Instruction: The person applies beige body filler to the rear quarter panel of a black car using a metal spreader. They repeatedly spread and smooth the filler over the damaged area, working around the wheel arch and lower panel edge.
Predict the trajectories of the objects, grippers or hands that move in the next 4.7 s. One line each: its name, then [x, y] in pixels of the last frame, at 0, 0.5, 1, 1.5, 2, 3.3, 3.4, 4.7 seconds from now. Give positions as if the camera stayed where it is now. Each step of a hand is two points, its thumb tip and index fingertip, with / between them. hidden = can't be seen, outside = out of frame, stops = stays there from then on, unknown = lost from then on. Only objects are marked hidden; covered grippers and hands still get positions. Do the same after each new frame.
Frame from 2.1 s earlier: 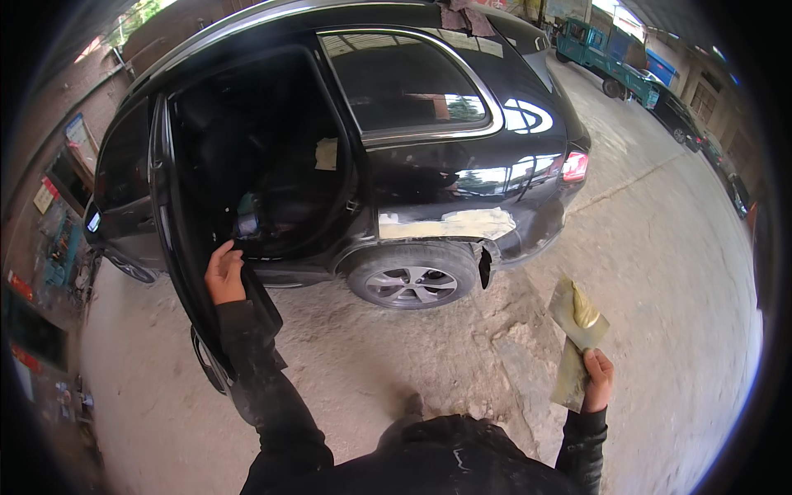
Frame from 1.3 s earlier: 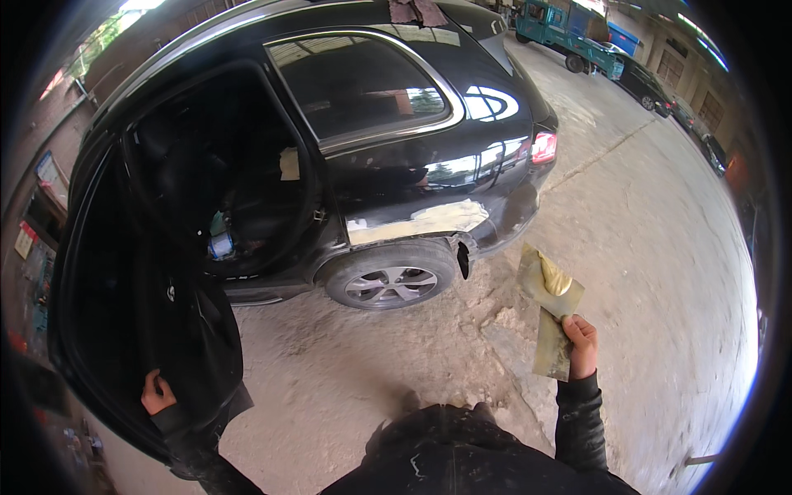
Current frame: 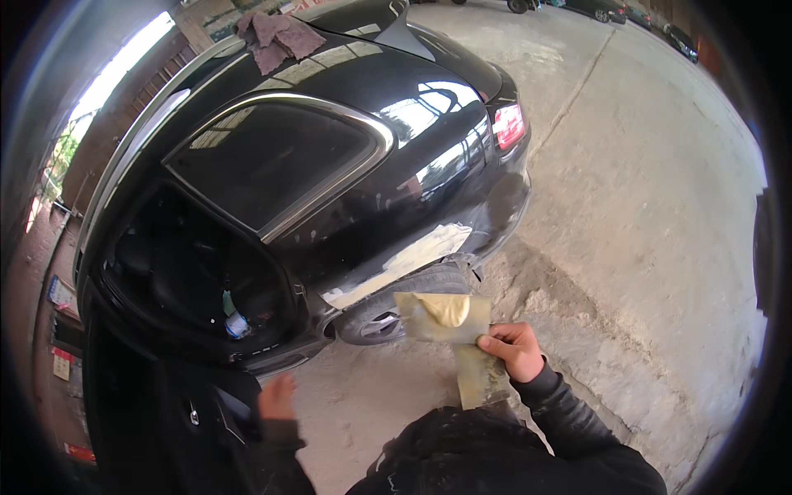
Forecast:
yellowish metal filler spreader: [442, 317] [385, 304] [321, 278] [282, 263] [280, 282] [300, 320] [301, 320] [263, 308]
metal filler spreader with dark-stained edge: [480, 375] [429, 361] [387, 341] [333, 346] [327, 334] [388, 310] [383, 311] [344, 323]
left hand: [282, 387]/[284, 384] [339, 304]/[350, 318] [283, 267]/[296, 279] [242, 256]/[260, 262] [248, 270]/[261, 282] [281, 289]/[290, 300] [280, 287]/[291, 298] [238, 275]/[257, 272]
right hand: [483, 343]/[480, 349] [424, 327]/[421, 331] [405, 330]/[431, 310] [359, 325]/[350, 327] [352, 315]/[343, 316] [413, 350]/[417, 327] [404, 354]/[410, 328] [345, 357]/[336, 342]

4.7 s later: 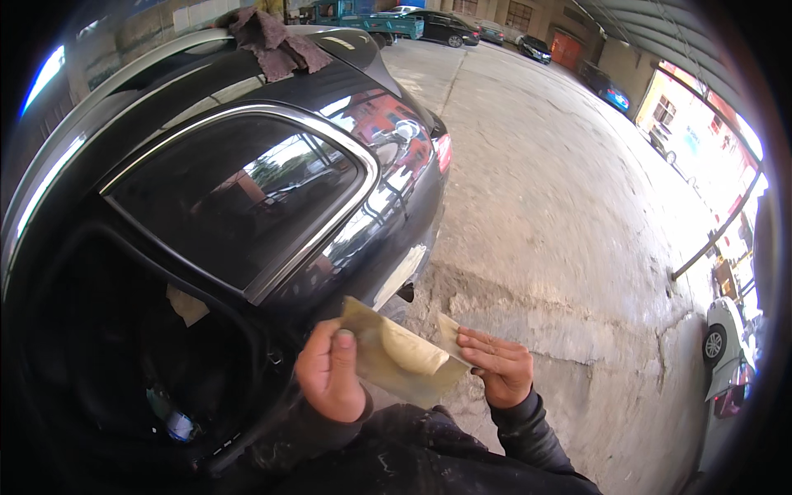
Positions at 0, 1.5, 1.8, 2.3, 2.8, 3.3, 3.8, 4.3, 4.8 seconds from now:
yellowish metal filler spreader: [402, 354] [427, 382] [430, 379] [424, 376] [408, 340] [379, 318] [401, 334] [331, 303] [337, 236]
metal filler spreader with dark-stained edge: [453, 337] [439, 328] [497, 289] [490, 307] [476, 320] [448, 359] [433, 338] [452, 315] [428, 263]
left hand: [339, 332]/[354, 322] [400, 331]/[410, 347] [400, 328]/[416, 334] [388, 321]/[408, 329] [359, 315]/[370, 324] [326, 318]/[340, 326] [396, 344]/[390, 339] [318, 277]/[309, 284] [333, 203]/[329, 214]
right hand: [466, 367]/[462, 354] [448, 316]/[432, 321] [528, 281]/[517, 280] [530, 299]/[524, 295] [513, 338]/[495, 320] [473, 342]/[470, 337] [461, 320]/[453, 322] [475, 310]/[467, 305] [435, 267]/[432, 262]

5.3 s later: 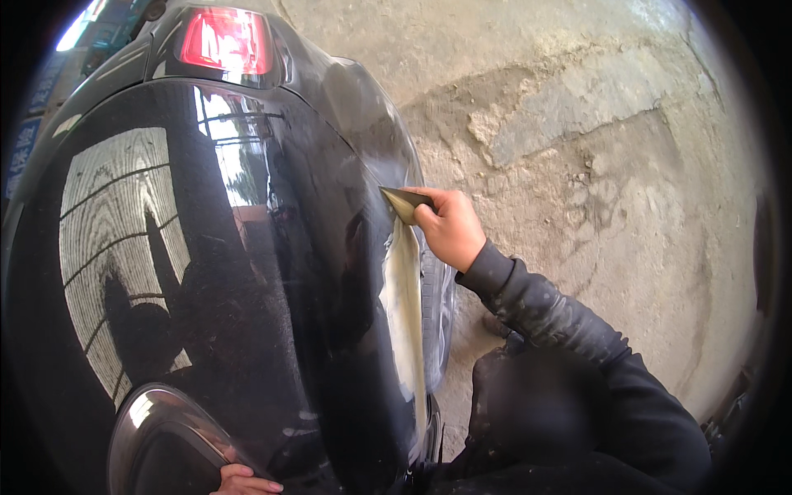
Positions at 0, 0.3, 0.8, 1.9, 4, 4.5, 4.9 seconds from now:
metal filler spreader with dark-stained edge: [405, 203] [403, 205] [398, 215] [394, 285] [422, 425] [422, 442] [418, 453]
left hand: outside/[249, 489] outside outside outside unknown
right hand: [422, 208]/[405, 194] [418, 212]/[401, 195] [418, 234]/[400, 207] [418, 304]/[394, 270] [418, 442]/[409, 434] [419, 461]/[408, 454] [417, 472]/[407, 466]

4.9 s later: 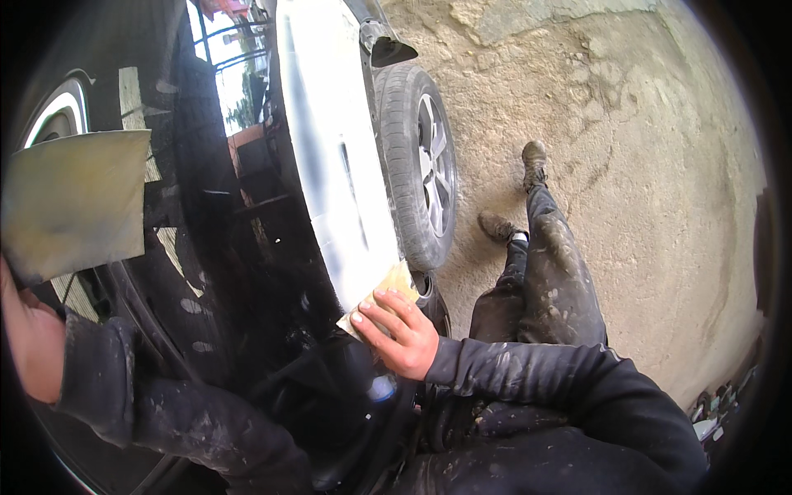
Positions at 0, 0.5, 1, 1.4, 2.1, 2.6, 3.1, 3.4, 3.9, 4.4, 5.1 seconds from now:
yellowish metal filler spreader: hidden [80, 210] hidden hidden hidden hidden hidden hidden outside outside outside
metal filler spreader with dark-stained edge: [379, 301] [516, 277] hidden hidden hidden hidden hidden hidden outside outside [466, 449]
right hand: [382, 338]/[359, 315] [522, 312]/[500, 291] unknown

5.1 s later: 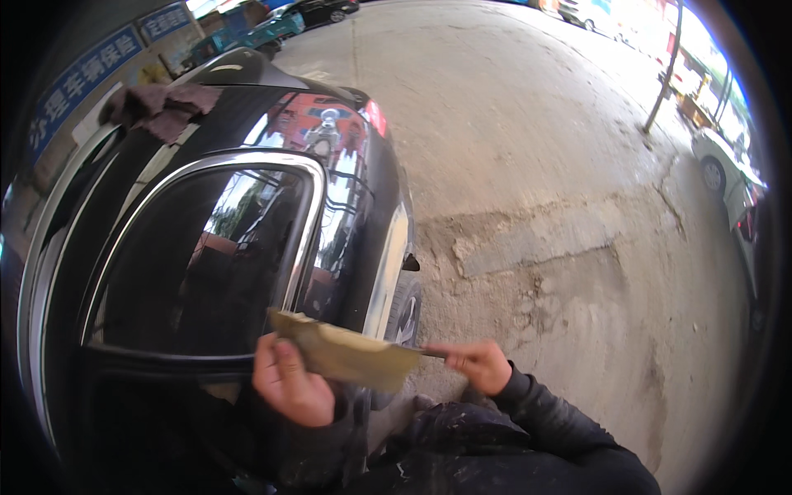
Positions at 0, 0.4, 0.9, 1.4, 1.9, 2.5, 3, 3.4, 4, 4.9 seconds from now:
yellowish metal filler spreader: [345, 351] [300, 337] [273, 375] [270, 384] [266, 394] [284, 355] [277, 349] [270, 348] [265, 342] [374, 339]
metal filler spreader with dark-stained edge: [432, 353] [454, 266] [409, 224] [402, 218] [398, 230] [385, 253] [383, 291] [377, 320] [369, 358] [442, 299]
left hand: [278, 341]/[294, 335] [265, 323]/[269, 329] [244, 362]/[238, 350] [241, 379]/[230, 367] [236, 376]/[229, 358] [260, 330]/[264, 338] [254, 321]/[261, 321] [248, 319]/[257, 317] [251, 316]/[241, 305] [316, 325]/[330, 327]
right hand: [453, 352]/[439, 337] [459, 259]/[456, 251] [415, 227]/[408, 219] [407, 225]/[401, 215] [403, 238]/[398, 224] [392, 272]/[387, 251] [381, 308]/[374, 288] [369, 341]/[365, 318] [360, 380]/[355, 358] [472, 304]/[452, 278]

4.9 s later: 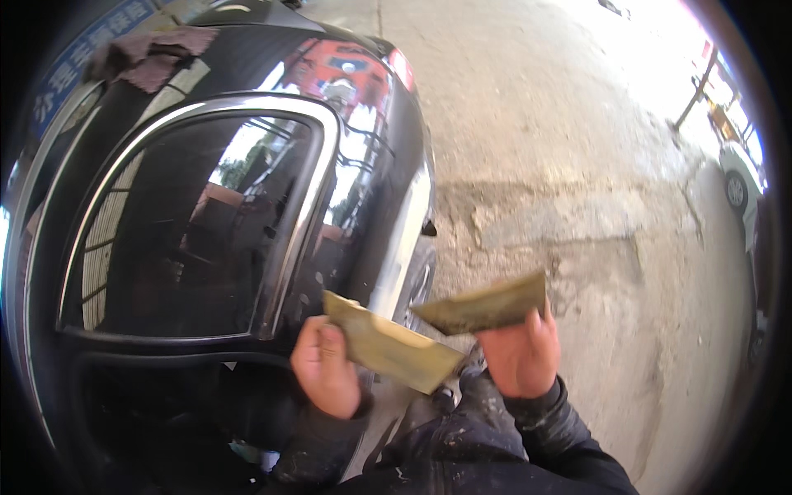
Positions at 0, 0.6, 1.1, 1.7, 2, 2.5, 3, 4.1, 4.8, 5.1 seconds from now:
yellowish metal filler spreader: [391, 345] [497, 390] [461, 342] [424, 347] [397, 370] [379, 374] [387, 392] [429, 351] [414, 356] [413, 356]
metal filler spreader with dark-stained edge: [485, 304] [540, 357] [501, 242] [470, 201] [467, 224] [411, 303] [382, 319] [413, 238] [422, 208] [426, 197]
left hand: [317, 325]/[336, 325] [454, 339]/[460, 340] [421, 332]/[425, 331] [410, 358]/[404, 358] [390, 390]/[377, 382] [370, 396]/[354, 391] [378, 409]/[368, 398] [422, 361]/[417, 360] stops
right hand: [523, 316]/[502, 279] [531, 331]/[515, 338] [511, 235]/[507, 228] [478, 206]/[475, 194] [470, 229]/[464, 224] [411, 311]/[405, 329] [395, 313]/[392, 338] [415, 247]/[411, 261] [425, 222]/[422, 232] [430, 210]/[425, 220]

